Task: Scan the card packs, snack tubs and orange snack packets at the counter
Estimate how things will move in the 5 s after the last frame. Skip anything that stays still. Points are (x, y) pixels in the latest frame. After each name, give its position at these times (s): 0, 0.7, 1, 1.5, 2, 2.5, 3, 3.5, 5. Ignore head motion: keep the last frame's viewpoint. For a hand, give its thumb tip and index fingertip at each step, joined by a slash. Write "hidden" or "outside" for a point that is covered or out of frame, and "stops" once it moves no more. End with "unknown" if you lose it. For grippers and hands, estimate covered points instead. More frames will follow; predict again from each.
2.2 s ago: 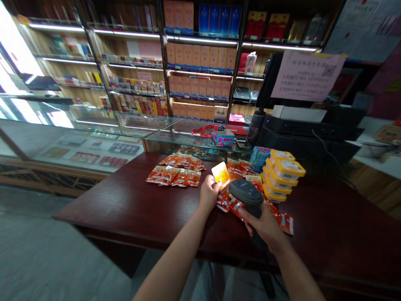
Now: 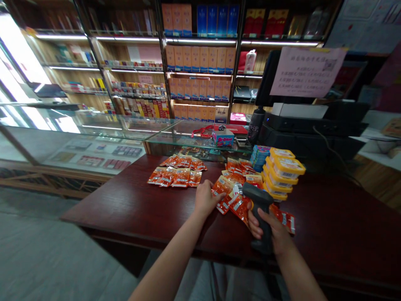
dark gray barcode scanner: (260, 206) (249, 203) (249, 203) (259, 205) (257, 205) (256, 205) (260, 206) (267, 204) (242, 203)
orange snack packet: (221, 186) (209, 180) (210, 181) (206, 179) (162, 164) (154, 176) hidden hidden hidden
orange snack packet: hidden hidden hidden hidden hidden hidden (230, 200) (235, 206) (214, 176)
left hand: (223, 193)/(214, 189) (220, 189)/(212, 187) (220, 189)/(212, 187) (216, 187)/(208, 185) (168, 171)/(164, 168) (160, 173)/(159, 171) (233, 206)/(232, 194) (240, 221)/(242, 197) (221, 187)/(215, 178)
right hand: (256, 210)/(250, 208) (236, 211)/(240, 212) (236, 210)/(239, 213) (253, 208)/(248, 208) (252, 211)/(247, 210) (252, 211)/(246, 210) (255, 208)/(249, 209) (265, 207)/(257, 207) (230, 211)/(233, 211)

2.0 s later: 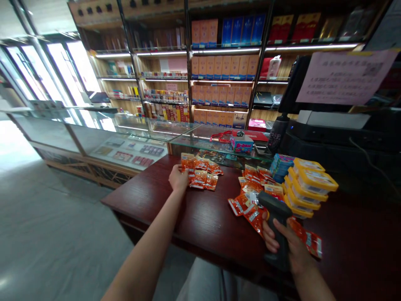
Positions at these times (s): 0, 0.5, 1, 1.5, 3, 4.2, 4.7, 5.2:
dark gray barcode scanner: (277, 216) (276, 216) (280, 216) (289, 216) (261, 210) (276, 214) (279, 213) (280, 213)
orange snack packet: (187, 163) (178, 173) hidden hidden hidden hidden hidden hidden
orange snack packet: hidden hidden (247, 206) (252, 213) (232, 180) (182, 172) hidden hidden
left hand: (188, 170)/(185, 167) (181, 172)/(180, 169) (250, 213)/(249, 200) (257, 229)/(260, 205) (239, 192)/(232, 182) (188, 173)/(185, 170) (228, 184)/(229, 182) (242, 204)/(241, 192)
right hand: (272, 220)/(265, 219) (271, 221)/(264, 218) (275, 218)/(268, 218) (286, 219)/(277, 217) (248, 216)/(251, 218) (270, 216)/(263, 215) (274, 214)/(267, 212) (275, 215)/(267, 212)

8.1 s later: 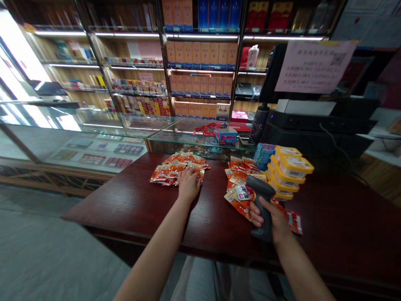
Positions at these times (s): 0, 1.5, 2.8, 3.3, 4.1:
orange snack packet: hidden (222, 161) (204, 159) (156, 164) hidden
left hand: (201, 178)/(201, 176) (224, 169)/(218, 167) (201, 161)/(198, 159) (157, 166)/(153, 164) (181, 160)/(181, 158)
right hand: (259, 198)/(253, 199) (261, 198)/(253, 197) (253, 203)/(248, 202) (252, 205)/(248, 204) (257, 200)/(254, 199)

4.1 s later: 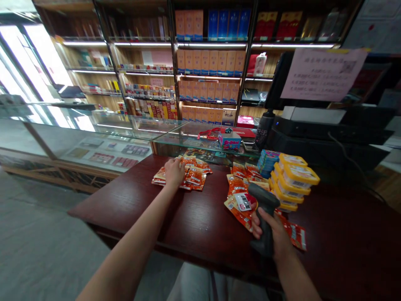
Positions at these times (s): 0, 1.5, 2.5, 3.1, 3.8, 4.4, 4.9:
orange snack packet: hidden (230, 174) (188, 157) (177, 160) hidden hidden hidden
orange snack packet: hidden hidden hidden hidden (238, 167) (239, 166) (229, 170)
left hand: (184, 164)/(183, 161) (223, 177)/(224, 177) (182, 158)/(183, 155) (173, 161)/(174, 159) (208, 163)/(210, 161) (235, 171)/(230, 168) (223, 181)/(223, 181)

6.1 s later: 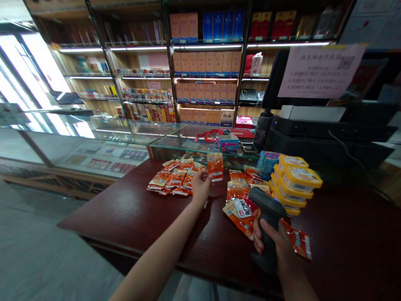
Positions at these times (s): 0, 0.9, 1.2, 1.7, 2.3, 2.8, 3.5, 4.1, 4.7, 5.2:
dark gray barcode scanner: (269, 215) (267, 214) (268, 213) (268, 211) (266, 213) (261, 214) (262, 216) (261, 215) (261, 216) (281, 219)
orange snack packet: (215, 166) (187, 164) (186, 165) (186, 165) (186, 165) (186, 165) (186, 165) hidden hidden hidden
orange snack packet: hidden (237, 174) (237, 174) (237, 172) (223, 170) (221, 172) (219, 173) (173, 164) hidden hidden
left hand: (211, 174)/(209, 173) (187, 167)/(187, 167) (219, 175)/(221, 174) (237, 175)/(229, 175) (223, 179)/(216, 181) (220, 179)/(215, 181) (216, 177)/(212, 177) (172, 165)/(171, 165) (190, 170)/(189, 165) (236, 200)/(236, 196)
right hand: (259, 219)/(256, 215) (259, 217)/(254, 215) (259, 214)/(256, 213) (259, 213)/(256, 212) (255, 215)/(252, 209) (251, 218)/(252, 217) (252, 218)/(251, 216) (251, 220)/(249, 219) (252, 218)/(250, 218) (272, 218)/(267, 216)

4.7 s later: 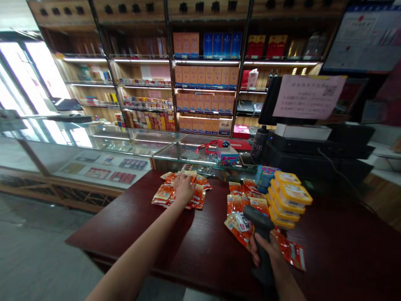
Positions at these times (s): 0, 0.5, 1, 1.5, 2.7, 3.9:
dark gray barcode scanner: (261, 230) (279, 233) (291, 239) (255, 230) (272, 235) (289, 237)
red and white snack packet: (242, 222) (242, 222) (254, 213) (216, 197) (196, 186) (182, 191)
orange snack packet: hidden hidden hidden (236, 227) (236, 227) (250, 227)
left hand: (194, 184)/(193, 179) (238, 214)/(238, 209) (253, 226)/(249, 211) (221, 202)/(216, 197) (191, 190)/(188, 184) (253, 234)/(242, 218)
right hand: (254, 233)/(252, 231) (271, 233)/(267, 230) (281, 239)/(277, 236) (246, 235)/(249, 237) (260, 238)/(261, 237) (277, 241)/(277, 240)

